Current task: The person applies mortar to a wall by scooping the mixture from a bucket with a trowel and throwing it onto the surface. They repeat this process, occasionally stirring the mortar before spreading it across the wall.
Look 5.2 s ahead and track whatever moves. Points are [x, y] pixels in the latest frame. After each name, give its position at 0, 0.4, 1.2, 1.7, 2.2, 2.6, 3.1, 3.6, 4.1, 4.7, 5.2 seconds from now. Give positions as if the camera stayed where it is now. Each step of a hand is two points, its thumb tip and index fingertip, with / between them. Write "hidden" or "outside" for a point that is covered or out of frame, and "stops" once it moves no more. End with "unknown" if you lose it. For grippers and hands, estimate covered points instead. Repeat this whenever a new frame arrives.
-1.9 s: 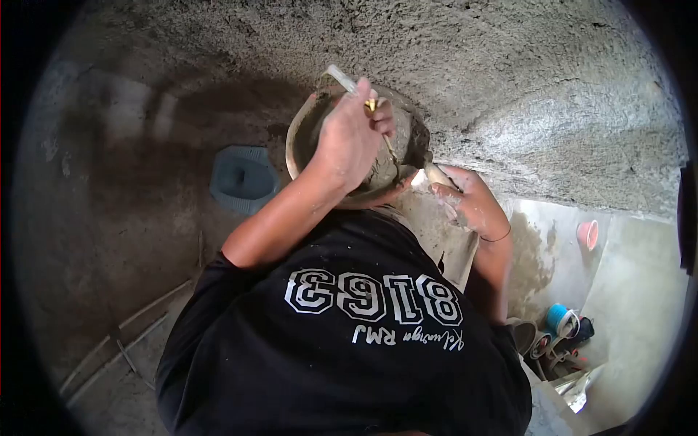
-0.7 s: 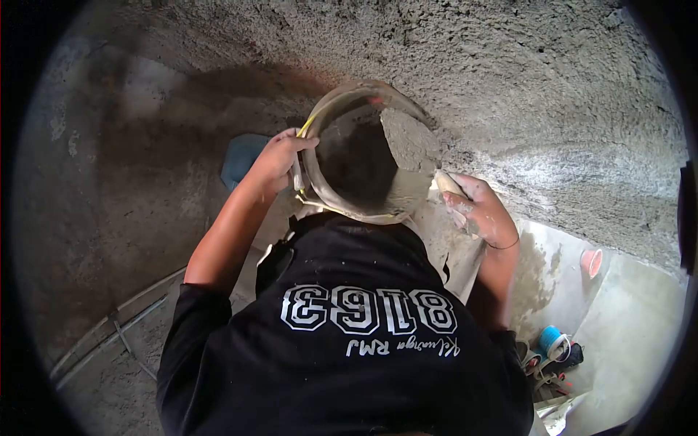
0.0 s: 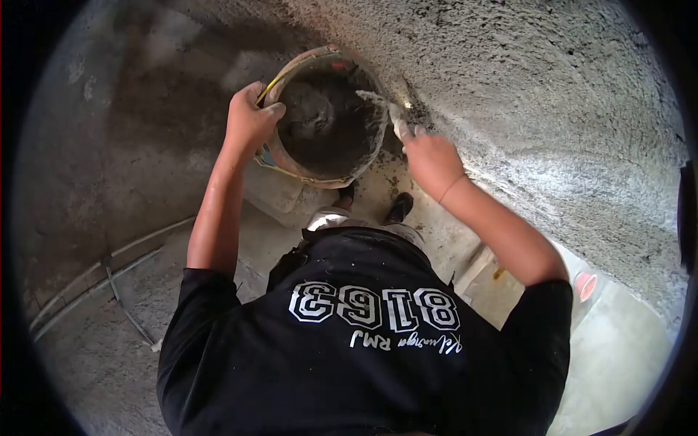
mortar bucket with yellow handle: [324, 118] [333, 137] [348, 163] [317, 147] [296, 132] [306, 142] [292, 142] [271, 124] [290, 104] [333, 114] [323, 151]
masonry trowel: [387, 109] [369, 159] [379, 159] [323, 169] [378, 157] [389, 163] [388, 155] [365, 148] hidden [606, 11] outside
left hand: [278, 109]/[271, 107] [300, 126]/[294, 124] [317, 145]/[308, 140] [281, 155]/[268, 150] [245, 151]/[232, 147] [250, 160]/[234, 157] [241, 157]/[225, 154] [203, 150]/[187, 142] [199, 125]/[189, 116] [245, 130]/[231, 120] [277, 148]/[264, 139]
right hand: [413, 151]/[406, 127] [385, 182]/[391, 175] [389, 192]/[399, 189] [351, 194]/[346, 183] [427, 219]/[428, 178] [438, 199]/[453, 181] [441, 175]/[455, 159] [454, 176]/[468, 146] [618, 61]/[602, 69] [609, 173]/[622, 129] [536, 45]/outside

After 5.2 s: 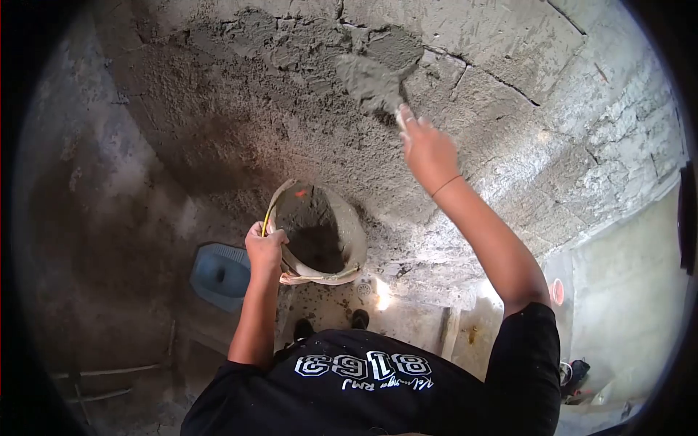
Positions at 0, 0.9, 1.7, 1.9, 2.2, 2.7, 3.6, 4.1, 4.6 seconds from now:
mortar bucket with yellow handle: [315, 232] [296, 249] [314, 257] [319, 254] [319, 252] [318, 254] [328, 259] stops
masonry trowel: [380, 89] [392, 62] [430, 76] [407, 116] [425, 106] [411, 131] [407, 85] [414, 105] [434, 141]
left hand: [284, 235]/[275, 229] [269, 252]/[262, 249] [290, 257]/[283, 254] [293, 254]/[286, 250] [294, 253]/[289, 250] [295, 258]/[291, 251] [303, 259]/[299, 255] stops
right hand: [406, 136]/[405, 108] [412, 104]/[417, 87] [457, 120]/[458, 103] [439, 151]/[438, 134] [463, 154]/[462, 135] [443, 166]/[442, 148] [450, 119]/[446, 103] [463, 143]/[458, 124] [466, 172]/[468, 157]

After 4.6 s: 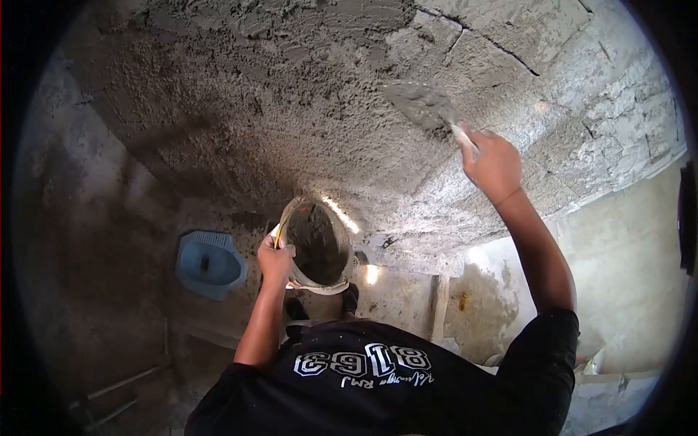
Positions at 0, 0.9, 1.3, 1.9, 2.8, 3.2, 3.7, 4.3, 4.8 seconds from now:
mortar bucket with yellow handle: [315, 244] [327, 229] [342, 229] [345, 246] [326, 224] [311, 236] [284, 257] [282, 245] [272, 258]
masonry trowel: [428, 109] [339, 225] [354, 214] [343, 275] [366, 240] [364, 234] [355, 138] [366, 80] [386, 110]
left hand: [290, 248]/[285, 242] [295, 227]/[290, 227] [317, 224]/[311, 223] [323, 241]/[317, 239] [290, 235]/[283, 236] [267, 259]/[259, 259] [245, 280]/[238, 282] [243, 261]/[237, 261] [244, 265]/[238, 266]
right hand: [464, 143]/[465, 126] [367, 242]/[363, 236] [369, 231]/[368, 230] [354, 271]/[355, 273] [402, 241]/[401, 230] [406, 225]/[406, 209] [413, 147]/[404, 141] [419, 128]/[416, 105] [427, 142]/[420, 120]

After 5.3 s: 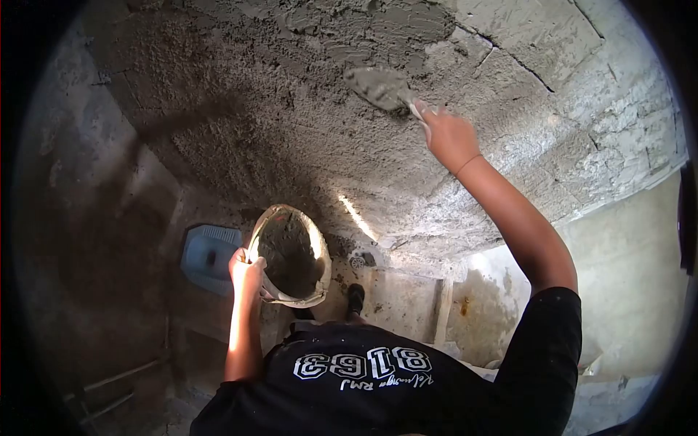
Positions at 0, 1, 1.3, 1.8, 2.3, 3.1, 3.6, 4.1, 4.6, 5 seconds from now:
mortar bucket with yellow handle: [289, 255] [288, 263] [290, 267] [283, 267] [283, 268] [312, 244] [359, 232] [370, 236] [389, 214] [396, 211]
masonry trowel: [388, 93] [407, 145] [359, 77] [375, 133] [327, 67] [349, 253] [350, 234] [359, 266] [399, 238] [406, 232]
left hand: [260, 259]/[254, 260] [259, 262]/[256, 270] [261, 265]/[258, 270] [259, 271]/[253, 274] [255, 269]/[250, 271] [282, 241]/[278, 236] [339, 221]/[333, 216] [343, 236]/[338, 234] [357, 224]/[353, 224] [363, 224]/[357, 223]
right hand: [427, 122]/[418, 102] [437, 174]/[434, 154] [392, 114]/[388, 94] [409, 163]/[404, 144] [366, 96]/[354, 74] [367, 276]/[369, 259] [361, 254]/[359, 254] [386, 272]/[380, 264] [439, 244]/[430, 231] [437, 239]/[437, 225]

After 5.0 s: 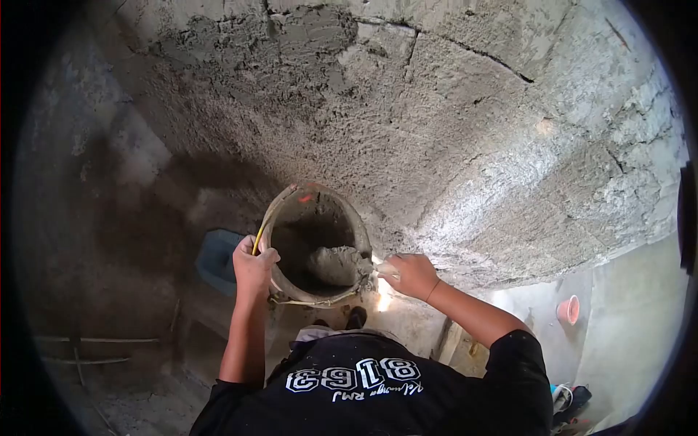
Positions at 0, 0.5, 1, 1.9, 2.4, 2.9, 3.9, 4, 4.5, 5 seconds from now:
mortar bucket with yellow handle: [314, 243] [257, 271] [244, 303] [314, 268] [290, 278] [278, 283] [280, 288] [280, 288] [277, 289] [276, 292]
masonry trowel: [349, 266] [315, 288] [313, 350] [404, 62] [374, 170] [390, 67] [381, 173] [370, 139] [364, 138] [352, 104]
left hand: [274, 252]/[265, 251] [218, 281]/[209, 279] [195, 320]/[185, 315] [272, 271]/[265, 267] [258, 282]/[252, 280] [251, 288]/[248, 282] [257, 291]/[252, 289] [258, 291]/[253, 289] [251, 298]/[247, 277] [249, 300]/[246, 280]
right hand: [384, 279]/[391, 263] [363, 286]/[368, 268] [379, 317]/[379, 293] [444, 127]/[446, 92] [408, 208]/[398, 183] [431, 117]/[437, 88] [394, 224]/[406, 226] [382, 209]/[392, 214] [372, 172]/[364, 196] [350, 144]/[360, 162]

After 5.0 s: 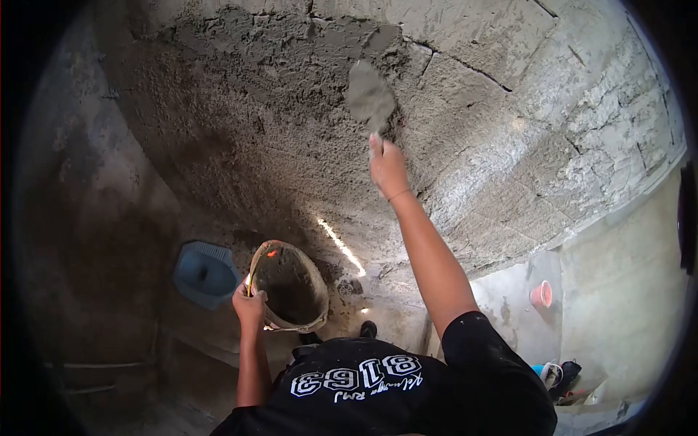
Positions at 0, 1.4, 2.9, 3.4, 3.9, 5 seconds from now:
mortar bucket with yellow handle: [288, 286] [286, 283] [289, 287] [300, 287] [328, 284] [346, 276]
masonry trowel: [372, 104] [383, 135] [429, 181] [471, 310] [490, 318] [469, 310]
left hand: [261, 297]/[255, 277] [257, 291]/[254, 285] [257, 292]/[253, 292] [267, 289]/[263, 285] [295, 281]/[292, 278] [318, 281]/[316, 273]
right hand: [371, 136]/[374, 153] [383, 168]/[384, 182] [432, 215]/[426, 231] [464, 317]/[451, 328] [482, 327]/[471, 336] [464, 326]/[459, 337]

